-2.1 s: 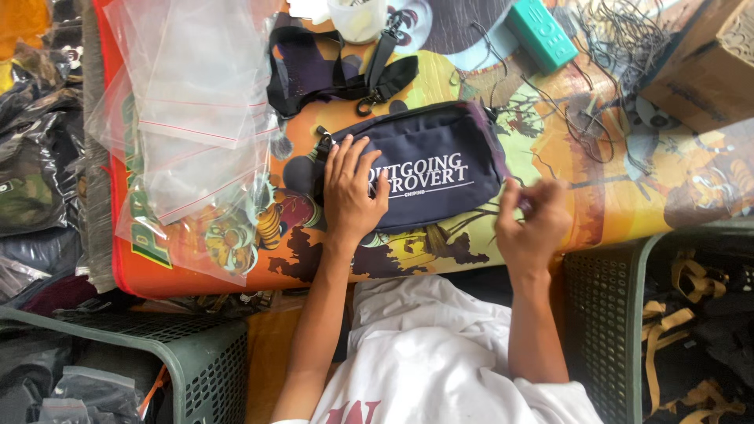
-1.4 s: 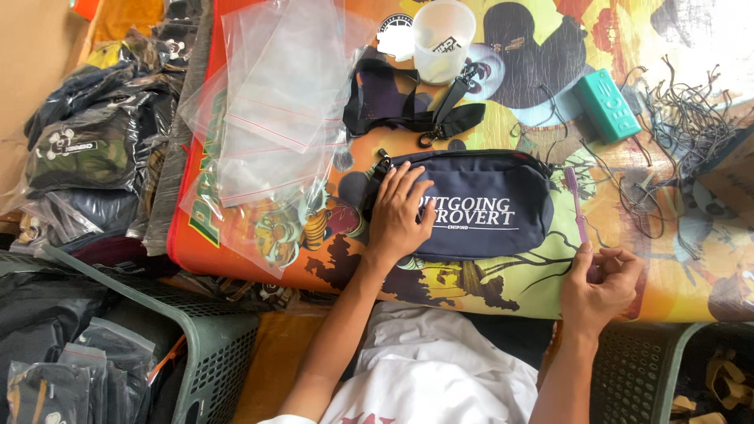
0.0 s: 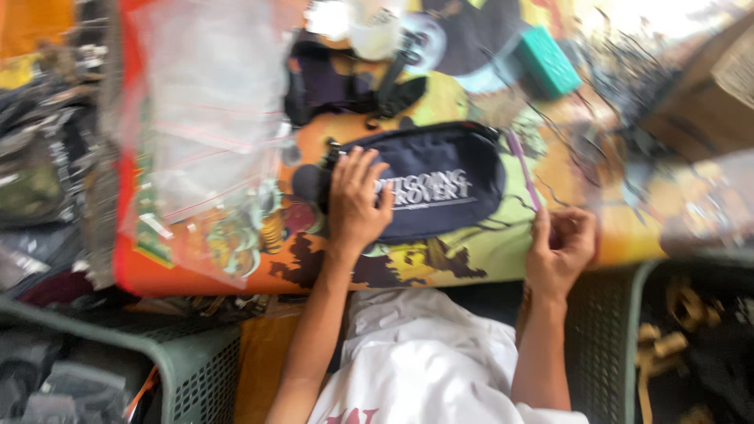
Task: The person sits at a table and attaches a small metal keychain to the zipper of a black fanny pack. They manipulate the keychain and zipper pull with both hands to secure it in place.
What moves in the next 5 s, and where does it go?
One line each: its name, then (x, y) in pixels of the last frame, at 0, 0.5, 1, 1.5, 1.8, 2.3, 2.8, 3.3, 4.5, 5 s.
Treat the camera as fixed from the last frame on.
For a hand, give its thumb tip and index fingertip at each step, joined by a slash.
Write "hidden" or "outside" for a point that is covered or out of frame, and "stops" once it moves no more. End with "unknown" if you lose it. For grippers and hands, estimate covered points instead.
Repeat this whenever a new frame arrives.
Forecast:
purple toothbrush: (527, 177) (498, 188) (488, 190) (487, 186) (446, 211) (471, 195) (472, 194) (471, 195) (438, 213) (422, 221)
right hand: (544, 213)/(557, 214) (522, 218)/(532, 234) (512, 221)/(522, 235) (510, 217)/(519, 234) (473, 233)/(485, 243) (496, 225)/(507, 237) (498, 221)/(506, 234) (498, 221)/(506, 234) (466, 236)/(478, 245) (454, 243)/(466, 251)

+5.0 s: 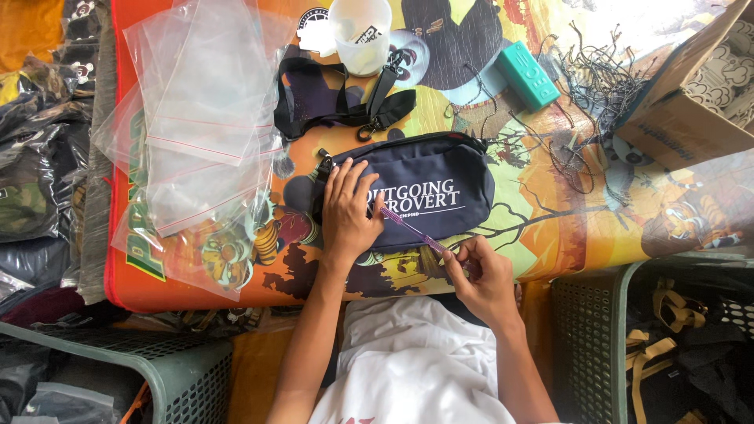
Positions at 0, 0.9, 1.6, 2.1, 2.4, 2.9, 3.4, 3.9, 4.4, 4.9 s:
purple toothbrush: (417, 233) (423, 228) (439, 218) (435, 219) (432, 220) (473, 197) (461, 196) (468, 199) (450, 180) (439, 176)
right hand: (449, 255)/(460, 262) (452, 251)/(464, 258) (467, 245)/(478, 254) (462, 245)/(471, 252) (460, 246)/(470, 254) (489, 224)/(499, 236) (481, 225)/(493, 241) (481, 228)/(489, 245) (462, 214)/(472, 228) (450, 208)/(460, 221)

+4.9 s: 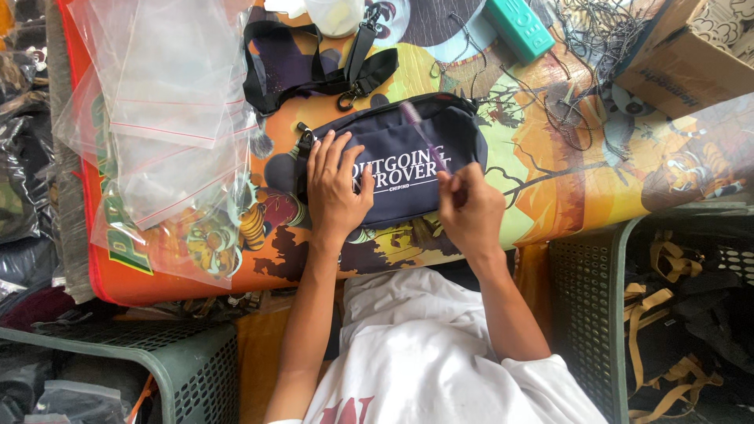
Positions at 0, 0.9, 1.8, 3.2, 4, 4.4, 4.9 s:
dark fanny pack with white lettering: (397, 160) (397, 160) (397, 160) (378, 144) (384, 145) stops
purple toothbrush: (428, 143) (460, 146) (478, 193) (447, 159) (429, 196) (426, 186) (422, 197)
left hand: (368, 167)/(362, 148) (365, 168)/(359, 150) (412, 236)/(399, 188) (355, 160)/(354, 186) (353, 171)/(355, 195) stops
right hand: (442, 177)/(453, 189) (473, 171)/(480, 188) (500, 214)/(514, 231) (463, 189)/(478, 226) (445, 221)/(469, 252) (447, 213)/(469, 241) (443, 219)/(469, 249)

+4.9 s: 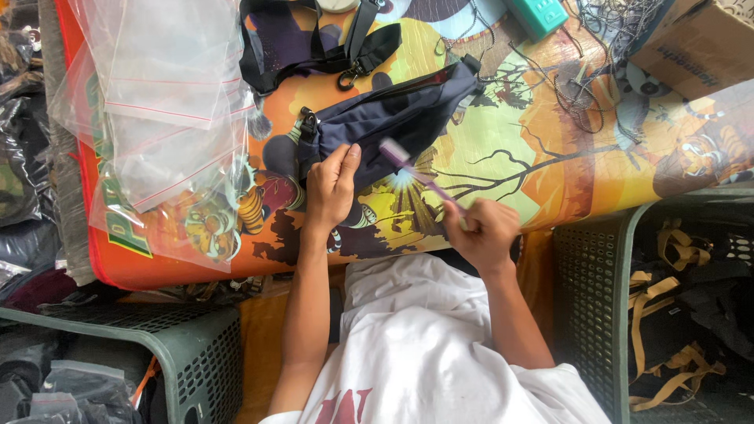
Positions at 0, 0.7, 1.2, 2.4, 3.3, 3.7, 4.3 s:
dark fanny pack with white lettering: (388, 125) (397, 141) (413, 107) (438, 147) (427, 138) (405, 114) (377, 125)
purple toothbrush: (424, 180) (481, 159) (534, 162) (480, 130) (581, 128) (583, 131) (593, 144)
left hand: (354, 150)/(356, 176) (405, 209)/(385, 174) (325, 186)/(340, 206) (366, 172)/(358, 148) (358, 164)/(346, 134) (377, 182)/(408, 180) (347, 202)/(374, 189)
right hand: (447, 203)/(473, 233) (494, 178)/(507, 205) (546, 197)/(555, 234) (501, 147)/(505, 150) (592, 156)/(597, 144) (596, 159)/(602, 154) (534, 125)/(551, 111)

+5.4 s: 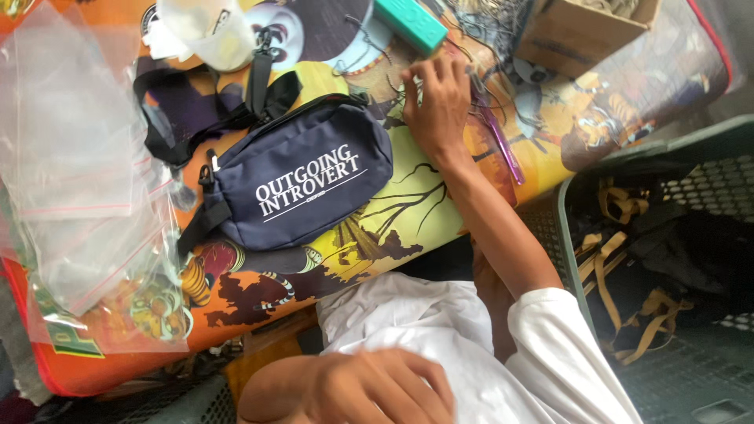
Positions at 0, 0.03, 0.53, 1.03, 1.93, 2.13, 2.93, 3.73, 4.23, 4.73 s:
skull-and-crossbones keychain tag: hidden hidden hidden hidden hidden hidden (581, 6) outside (237, 137) (276, 152)
left hand: outside (281, 403)/outside (446, 82)/(445, 68) (549, 64)/outside (546, 52)/(565, 52) (540, 53)/(563, 53) (588, 13)/outside outside (242, 133)/(233, 130) (266, 140)/(254, 129)
right hand: (404, 73)/(415, 76) (411, 69)/(420, 71) (453, 51)/(454, 50) unknown

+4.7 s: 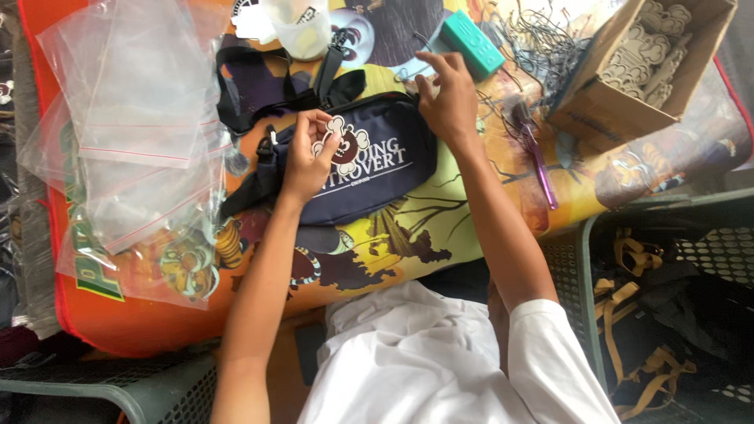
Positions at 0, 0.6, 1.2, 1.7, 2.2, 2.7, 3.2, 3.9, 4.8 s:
small metal ball chain: (424, 47) (411, 70) (374, 135) (352, 140) (347, 133) (344, 133) (356, 132) (356, 132) (343, 132)
left hand: (335, 131)/(327, 119) (330, 127)/(325, 116) (336, 131)/(323, 127) (340, 133)/(334, 122) (340, 126)/(344, 109) (336, 122)/(326, 92) (350, 130)/(357, 121) (358, 137)/(359, 133) (343, 128)/(343, 133)
right hand: (418, 77)/(419, 55) (405, 77)/(410, 73) (375, 128)/(385, 129) (358, 138)/(368, 137) (348, 133)/(361, 131) (364, 122)/(359, 100) (359, 134)/(359, 77) (359, 121)/(351, 98) (354, 127)/(348, 124)

